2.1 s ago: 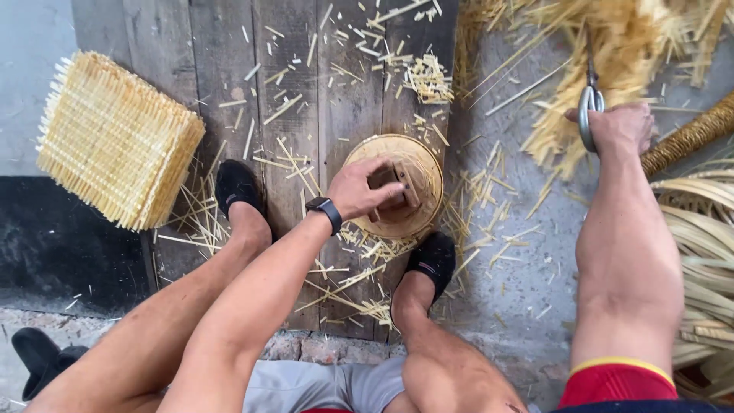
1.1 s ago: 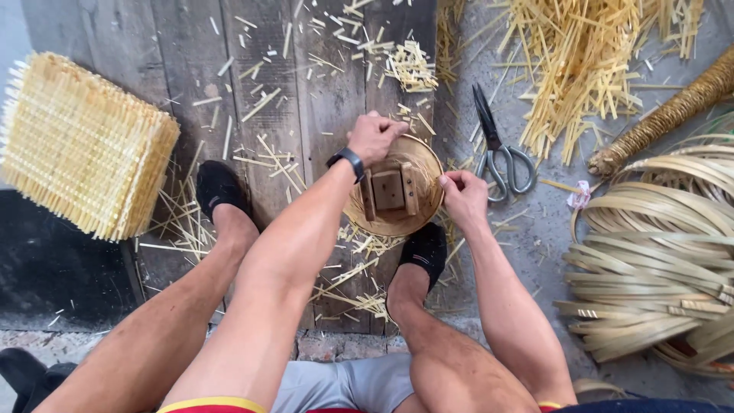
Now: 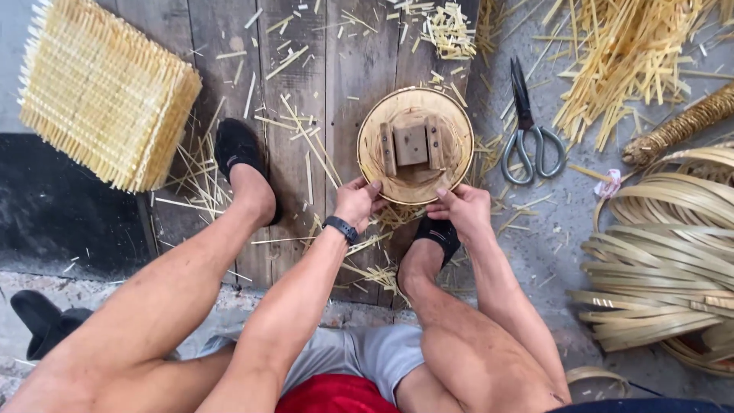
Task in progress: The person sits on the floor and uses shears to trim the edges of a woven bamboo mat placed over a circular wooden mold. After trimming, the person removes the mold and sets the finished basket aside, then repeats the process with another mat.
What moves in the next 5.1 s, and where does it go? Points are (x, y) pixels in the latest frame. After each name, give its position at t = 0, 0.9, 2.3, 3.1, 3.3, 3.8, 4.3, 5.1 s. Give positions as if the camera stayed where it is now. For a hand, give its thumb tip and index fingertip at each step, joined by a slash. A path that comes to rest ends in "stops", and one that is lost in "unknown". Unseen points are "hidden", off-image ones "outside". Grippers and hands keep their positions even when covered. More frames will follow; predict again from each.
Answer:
round wooden mold: (414, 146) (429, 169) (530, 245) stops
round woven bamboo basket: (414, 146) (433, 140) outside outside stops
straw hand broom: (686, 124) (686, 124) (686, 124) outside outside outside (217, 253) (417, 287)
left hand: (377, 183)/(380, 178) (410, 157)/(417, 136) (242, 10)/outside (223, 94)/(215, 77) (228, 149)/(220, 134) (255, 277)/(254, 265) (285, 305)/(288, 292) (238, 318)/(241, 293)
right hand: (440, 188)/(436, 191) (476, 154)/(439, 139) (536, 247)/(600, 224) outside (731, 93)/outside (534, 134)/(570, 84) (300, 239)/(291, 209) (552, 272)/(608, 265)

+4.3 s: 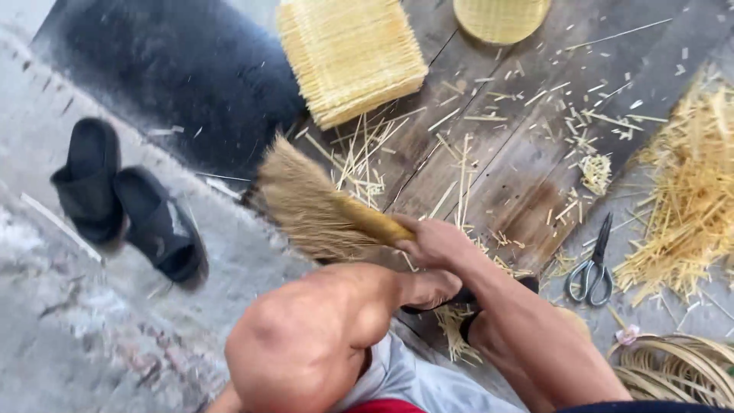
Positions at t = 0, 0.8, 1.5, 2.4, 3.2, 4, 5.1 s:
round wooden mold: (570, 325) (570, 325) (570, 325) (570, 325) (570, 325) (535, 318) (496, 187)
straw hand broom: (338, 212) (468, 330) (601, 301) (727, 244) outside (673, 324) (673, 324)
square woven bamboo mat: (350, 48) (350, 48) (350, 48) (350, 48) (350, 48) (350, 48) outside
left hand: (340, 294)/(340, 282) (371, 294)/(371, 269) (376, 294)/(374, 271) (401, 147)/(396, 140) (406, 140)/(394, 128) (477, 173)/(467, 148) (339, 39)/(329, 6)
right hand: (398, 246)/(393, 213) (593, 379)/(617, 389) outside/(727, 388) outside (733, 395)/(731, 389) (549, 328)/(563, 324) (576, 281)/(568, 274)

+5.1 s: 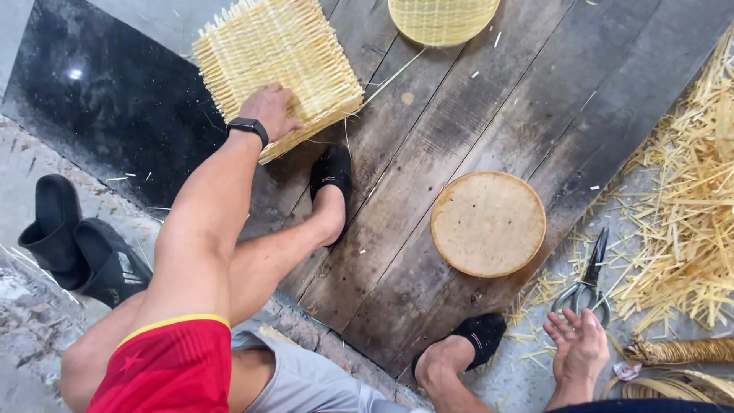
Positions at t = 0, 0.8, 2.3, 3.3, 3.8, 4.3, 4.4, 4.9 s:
square woven bamboo mat: (279, 67) (478, 230) (498, 213) (516, 247) (508, 256) stops
thin bamboo hoop: hidden hidden hidden outside (670, 381) (548, 384) (546, 385) (604, 284)
left hand: (300, 125)/(289, 102) (438, 289)/(464, 282) (453, 262)/(495, 235) (487, 245)/(505, 216) (612, 272)/(624, 283) (588, 269)/(557, 327) (607, 269)/(554, 315) (525, 202)/(534, 223)
right hand: (590, 319)/(584, 311) (515, 268)/(528, 263) outside outside outside (563, 329)/(575, 321) (565, 321)/(573, 317) outside/(688, 314)

